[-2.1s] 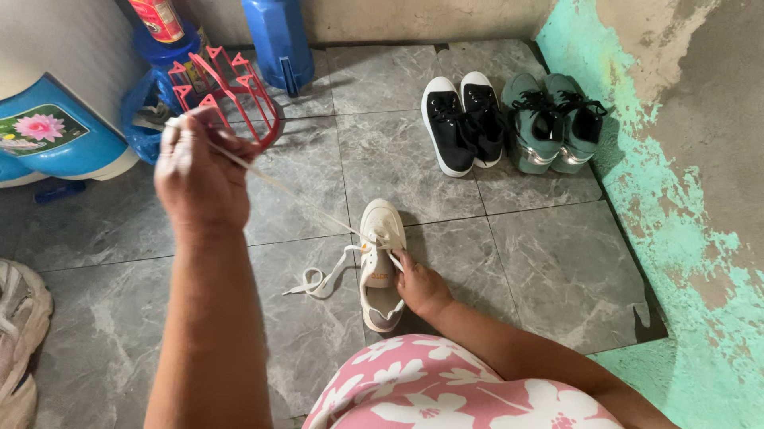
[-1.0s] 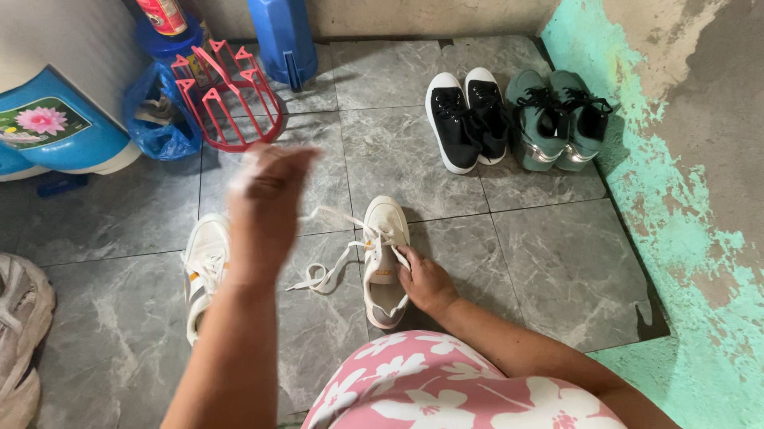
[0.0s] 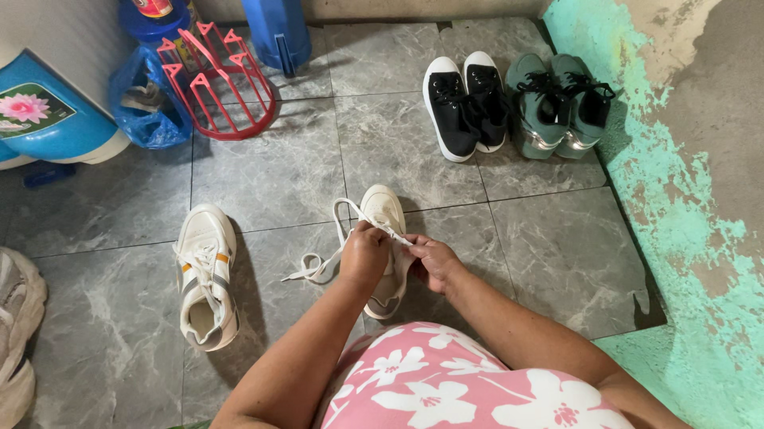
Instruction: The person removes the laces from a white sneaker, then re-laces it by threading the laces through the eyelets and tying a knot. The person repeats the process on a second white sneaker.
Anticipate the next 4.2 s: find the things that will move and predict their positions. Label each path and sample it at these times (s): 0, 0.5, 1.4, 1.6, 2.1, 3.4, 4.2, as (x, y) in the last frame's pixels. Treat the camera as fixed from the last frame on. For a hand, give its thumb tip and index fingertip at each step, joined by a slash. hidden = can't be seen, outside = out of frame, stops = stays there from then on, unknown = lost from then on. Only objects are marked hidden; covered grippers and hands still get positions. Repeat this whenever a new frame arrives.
white shoelace: (358, 214) (360, 215) (383, 238) (389, 239) (407, 237) (455, 230) (455, 237)
left hand: (386, 240)/(386, 238) (388, 241)/(388, 240) (387, 257)/(362, 213) (385, 259)/(342, 213) (385, 263)/(336, 222) (339, 240)/(348, 244) (379, 268)/(363, 244)
right hand: (409, 247)/(402, 238) (407, 247)/(400, 238) (419, 236)/(416, 240) (443, 233)/(437, 238) (532, 202)/(522, 204) (697, 188)/(695, 202) (605, 190)/(610, 179)

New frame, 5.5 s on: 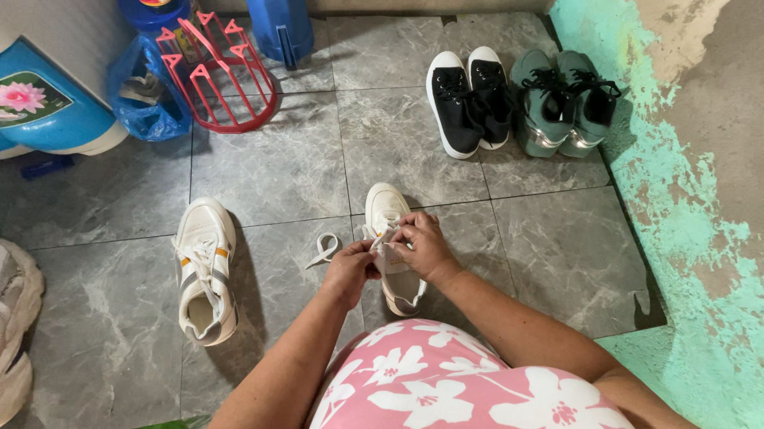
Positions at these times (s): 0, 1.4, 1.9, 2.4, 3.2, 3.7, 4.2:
left hand: (375, 251)/(384, 244) (342, 235)/(346, 237) (343, 228)/(343, 230) (370, 251)/(353, 246) (336, 235)/(334, 235) (352, 254)/(352, 262) (359, 256)/(351, 268)
right hand: (393, 248)/(396, 243) (410, 260)/(419, 238) (409, 259)/(416, 242) (413, 258)/(418, 240) stops

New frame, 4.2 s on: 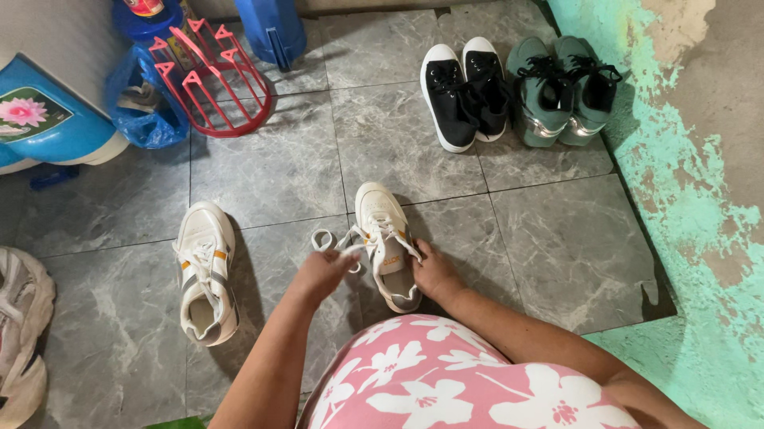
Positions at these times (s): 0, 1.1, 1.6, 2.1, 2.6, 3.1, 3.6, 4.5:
white shoelace: (368, 238) (351, 219) (343, 219) (341, 226) (373, 221) (371, 220) (370, 216) (402, 230)
left hand: (356, 257)/(349, 270) (268, 153)/(279, 154) (105, 118)/(121, 113) (107, 131)/(110, 132) (382, 236)/(383, 232) (386, 236)/(385, 233) (393, 239)/(391, 237) (387, 249)/(340, 212)
right hand: (414, 256)/(415, 241) (403, 256)/(403, 244) (400, 256)/(401, 246) (400, 255)/(407, 223) (406, 240)/(400, 237) (413, 241)/(409, 236) (410, 240)/(404, 235) (467, 211)/(457, 215)

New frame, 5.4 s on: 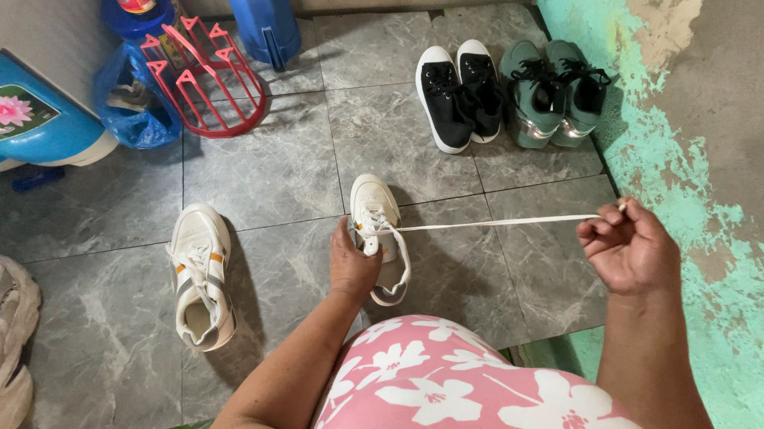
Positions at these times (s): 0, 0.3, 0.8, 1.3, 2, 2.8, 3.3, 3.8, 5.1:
white shoelace: (442, 226) (449, 227) (436, 225) (394, 225) (362, 227) (369, 228) stops
left hand: (381, 247)/(342, 216) (390, 250)/(356, 225) (347, 236)/(345, 227) (368, 240)/(367, 239) (361, 243)/(367, 240) (367, 236)/(370, 240) (320, 218)/(326, 220) (370, 247)/(363, 243) (353, 239)/(336, 225)
right hand: (634, 202)/(629, 211) (686, 204)/(682, 218) (625, 199)/(623, 195) (448, 215)/(448, 212) (383, 241)/(384, 236) (389, 247)/(388, 232) (397, 257)/(405, 238) (398, 257)/(402, 235) (404, 253)/(409, 230)

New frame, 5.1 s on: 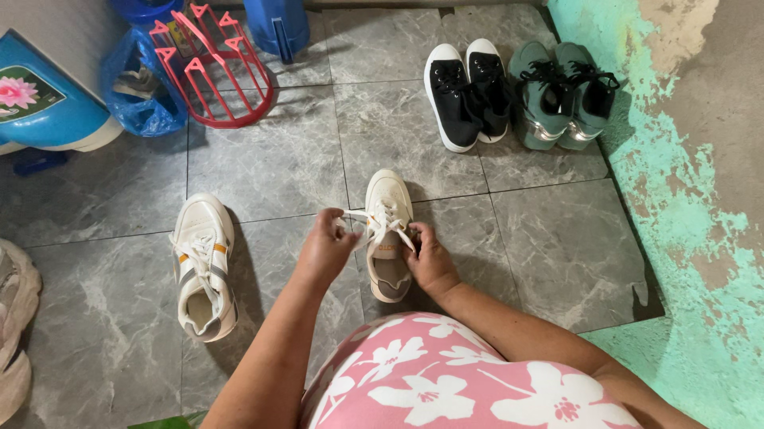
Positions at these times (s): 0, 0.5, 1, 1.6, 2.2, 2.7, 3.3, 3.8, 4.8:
white shoelace: (377, 222) (371, 220) (374, 225) (382, 221) (364, 222) (357, 220) (354, 218) (380, 213) (367, 223)
left hand: (358, 233)/(341, 219) (349, 243)/(352, 245) (359, 219)/(347, 233) (365, 204)/(368, 203) (290, 137)/(284, 118) (216, 114)/(217, 93) (152, 99)/(152, 82) (391, 233)/(393, 229) (401, 233)/(398, 232)
right hand: (408, 249)/(413, 226) (407, 249)/(412, 225) (406, 250)/(407, 231) (405, 248)/(406, 232) (405, 250)/(405, 231) (405, 252)/(406, 232) (403, 249)/(405, 232) (408, 242)/(406, 237) (420, 232)/(408, 235)

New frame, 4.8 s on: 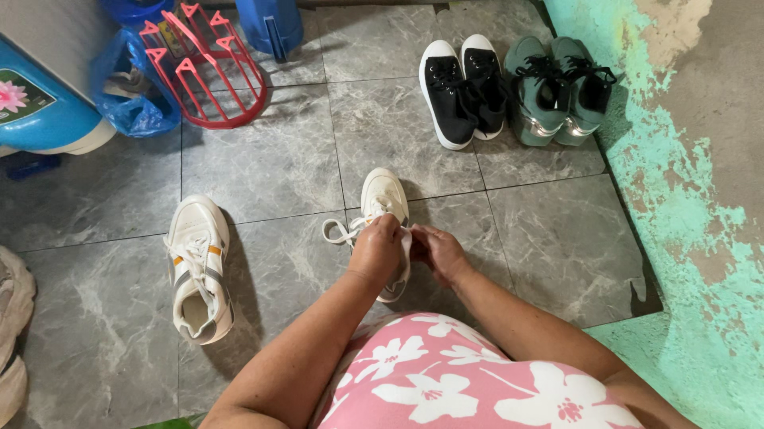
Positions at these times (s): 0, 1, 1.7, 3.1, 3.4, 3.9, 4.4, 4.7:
white shoelace: (364, 222) (412, 228) (433, 223) (394, 226) (400, 225) (390, 220) (404, 236) (404, 232)
left hand: (399, 231)/(395, 230) (390, 256)/(343, 204) (394, 251)/(371, 228) (353, 222)/(361, 230) (358, 225)/(354, 229) (383, 198)/(380, 197) (391, 233)/(413, 215) (396, 228)/(400, 223)
right hand: (418, 230)/(406, 233) (490, 205)/(478, 208) (564, 194)/(556, 195) (437, 240)/(436, 240) (445, 210)/(440, 206) (382, 234)/(374, 230) (400, 299)/(389, 291) (402, 287)/(393, 275)

